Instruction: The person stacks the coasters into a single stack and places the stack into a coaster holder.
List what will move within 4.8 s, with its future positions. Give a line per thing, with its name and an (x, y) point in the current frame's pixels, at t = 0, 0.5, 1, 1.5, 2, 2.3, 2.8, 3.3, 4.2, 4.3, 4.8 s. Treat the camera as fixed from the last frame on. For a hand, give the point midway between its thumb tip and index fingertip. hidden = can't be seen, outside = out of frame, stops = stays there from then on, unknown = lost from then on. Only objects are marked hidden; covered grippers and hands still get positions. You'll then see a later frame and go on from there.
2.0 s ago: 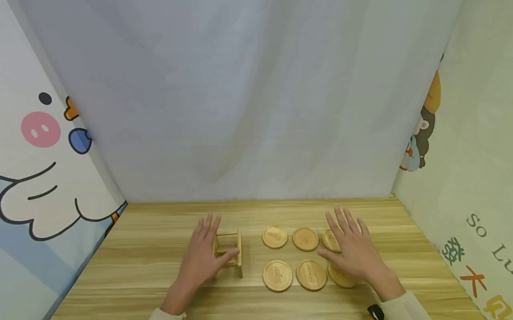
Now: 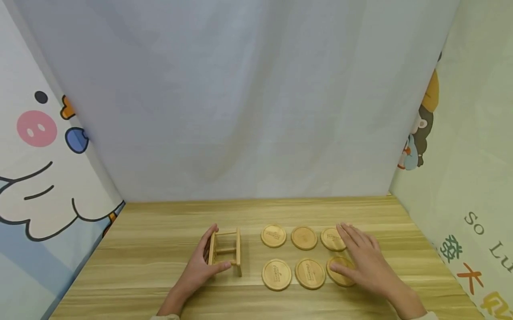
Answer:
round wooden coaster: (342, 271) (342, 271) (342, 271) (342, 271) (343, 271) (343, 271) (343, 271) (342, 271) (335, 270) (334, 270) (328, 271)
right hand: (325, 239) (326, 250) (327, 256) (326, 260) (327, 264) (327, 265) (327, 267) (327, 266) (320, 263) (320, 263) (314, 264)

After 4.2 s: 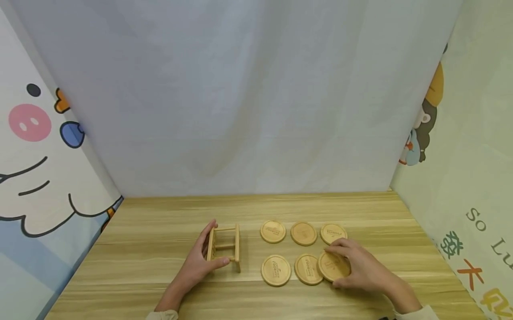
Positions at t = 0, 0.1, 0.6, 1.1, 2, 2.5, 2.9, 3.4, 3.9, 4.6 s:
round wooden coaster: (334, 267) (333, 267) (327, 267) (321, 267) (314, 268) stops
right hand: (320, 260) (319, 260) (314, 260) (308, 260) (302, 260) (300, 260) (300, 260) (300, 261) (299, 262) (295, 259)

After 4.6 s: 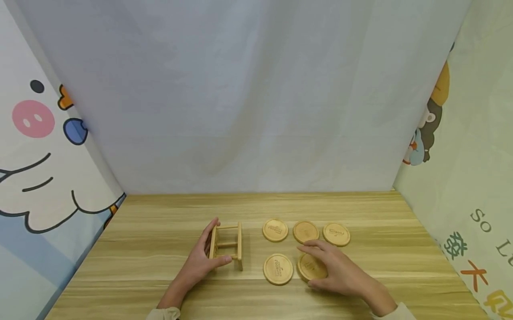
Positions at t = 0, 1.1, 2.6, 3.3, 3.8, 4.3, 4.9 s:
right hand: (297, 258) (283, 260) (271, 263) stops

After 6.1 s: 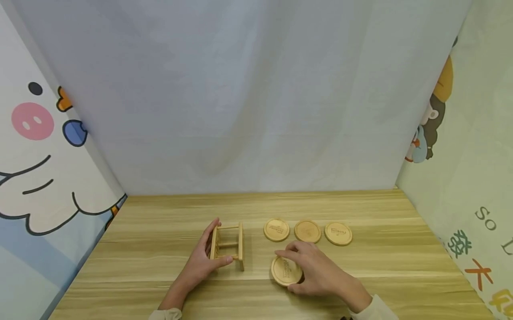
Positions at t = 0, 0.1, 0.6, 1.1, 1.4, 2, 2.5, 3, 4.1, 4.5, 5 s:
round wooden coaster: (286, 270) (287, 269) (294, 263) (301, 258) (305, 258) (311, 258) (315, 260) (316, 263) stops
right hand: (278, 263) (278, 263) (284, 257) (291, 251) (294, 249) (300, 253) (302, 255) (303, 257) (303, 260) (303, 259) (300, 244)

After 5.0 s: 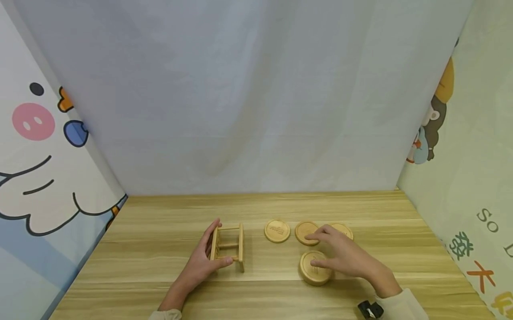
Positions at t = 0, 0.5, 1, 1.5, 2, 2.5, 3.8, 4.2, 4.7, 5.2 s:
right hand: (301, 245) (307, 229) (313, 225) (318, 223) (321, 223) (322, 224) (324, 225) stops

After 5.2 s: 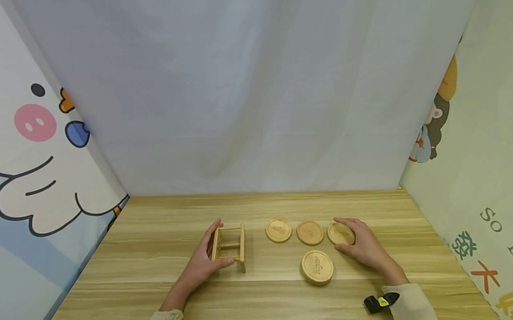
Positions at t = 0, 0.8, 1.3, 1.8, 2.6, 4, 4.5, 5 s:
round wooden coaster: (341, 234) (340, 235) (340, 234) (338, 236) (332, 244) (323, 257) (321, 260) (319, 263)
right hand: (326, 228) (326, 228) (324, 226) (323, 228) (314, 240) (306, 253) (304, 257) (303, 259)

